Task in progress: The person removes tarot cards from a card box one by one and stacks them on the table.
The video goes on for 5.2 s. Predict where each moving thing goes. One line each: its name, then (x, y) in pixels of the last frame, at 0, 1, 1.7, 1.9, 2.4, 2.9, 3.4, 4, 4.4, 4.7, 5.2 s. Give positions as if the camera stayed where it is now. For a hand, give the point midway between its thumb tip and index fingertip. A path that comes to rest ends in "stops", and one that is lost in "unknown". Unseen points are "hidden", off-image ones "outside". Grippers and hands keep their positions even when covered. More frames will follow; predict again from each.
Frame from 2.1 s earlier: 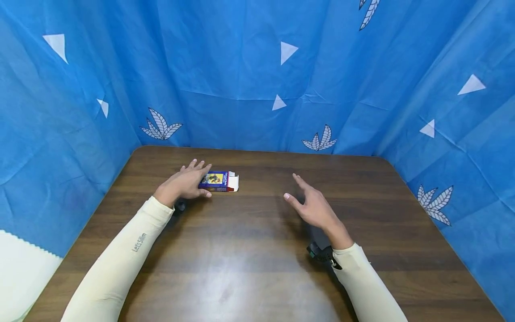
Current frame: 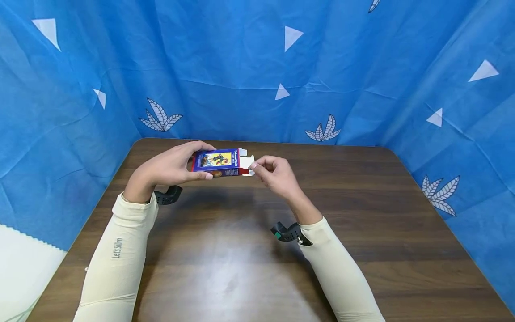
blue tarot card box: (216, 162) (232, 153) (229, 151) (230, 152) (230, 152) (227, 150) (227, 151) (228, 153) (230, 154) stops
tarot card with figure in blue tunic and red leggings: hidden hidden (253, 149) (253, 150) (258, 151) (277, 142) (298, 181) stops
left hand: (211, 164) (227, 154) (223, 153) (224, 153) (224, 154) (222, 151) (222, 151) (223, 153) (226, 155) stops
right hand: (251, 169) (252, 166) (260, 162) (261, 162) (262, 162) (294, 144) (305, 167) (305, 170) (274, 152) (253, 164) (254, 167)

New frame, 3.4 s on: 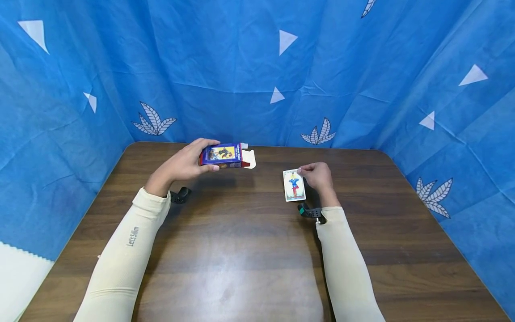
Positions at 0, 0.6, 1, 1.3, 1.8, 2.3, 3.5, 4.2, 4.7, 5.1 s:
tarot card with blue-gray picture: hidden hidden hidden hidden hidden (251, 162) (297, 184) (294, 188) (292, 192) (292, 192)
right hand: (301, 170) (300, 174) (270, 156) (249, 168) (250, 171) (257, 167) (303, 167) (300, 175) (276, 158) (249, 168)

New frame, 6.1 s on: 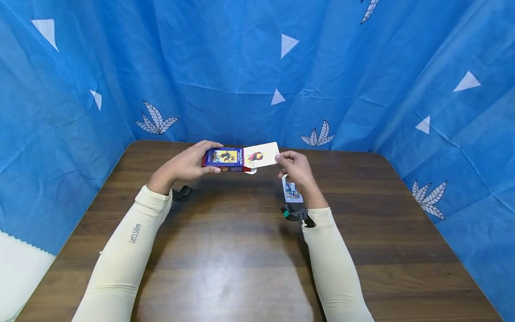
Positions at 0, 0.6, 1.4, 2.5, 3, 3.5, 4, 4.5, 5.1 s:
white tarot card with red and yellow figure: (261, 156) (295, 173) (292, 186) (288, 186) (288, 186) (288, 186) (288, 186) (288, 186) hidden
tarot card with red-robed seated figure: hidden hidden hidden hidden hidden (247, 160) (275, 156) (295, 182) (291, 187)
right hand: (276, 157) (301, 156) (297, 173) (253, 162) (246, 170) (255, 167) (290, 147) (302, 166) (298, 172)

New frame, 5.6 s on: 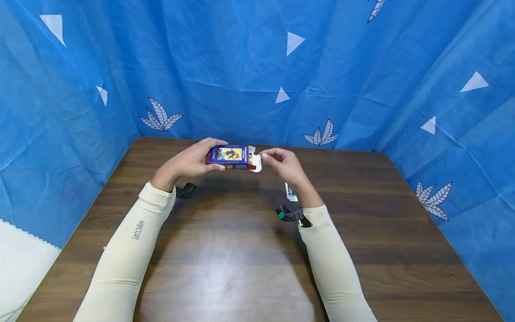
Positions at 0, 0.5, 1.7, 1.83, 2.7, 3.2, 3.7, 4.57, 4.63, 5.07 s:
black tarot card with yellow window: (251, 159) (253, 159) (265, 152) (266, 152) (298, 180) (295, 187) stops
right hand: (262, 156) (253, 167) (283, 152) (283, 151) (304, 163) (302, 174) (292, 156) (252, 168) (253, 167) (259, 164)

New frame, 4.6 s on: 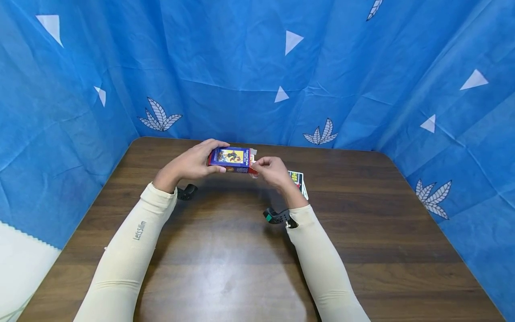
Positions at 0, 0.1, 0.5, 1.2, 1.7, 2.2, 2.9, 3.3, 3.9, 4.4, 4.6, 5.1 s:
yellow tarot card with red figure: hidden (253, 159) (253, 156) (282, 159) (292, 176) (294, 184) stops
tarot card with figure beside green bush: hidden hidden hidden hidden hidden hidden hidden hidden (255, 161) (270, 150) (278, 150) (286, 167)
right hand: (252, 167) (253, 167) (259, 163) (296, 148) (301, 159) (301, 170) (281, 154) (255, 162) (263, 161) (286, 149) (295, 147) (299, 156)

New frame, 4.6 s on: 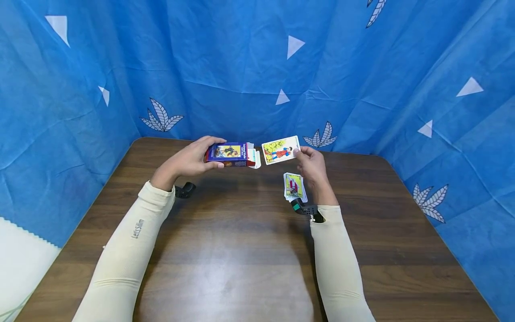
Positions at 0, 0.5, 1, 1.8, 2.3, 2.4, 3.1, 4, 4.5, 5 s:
tarot card with figure beside green bush: (281, 150) (287, 167) (292, 183) (294, 186) (294, 186) (294, 186) (294, 186) (294, 186) hidden hidden
tarot card with red-hatted juggler: (251, 156) (252, 155) (252, 156) (253, 157) (253, 157) (253, 157) (261, 155) (293, 172) (293, 185) (292, 187)
right hand: (295, 149) (299, 158) (298, 172) (276, 153) (257, 165) (256, 166) (275, 159) (304, 159) (301, 173) (299, 176)

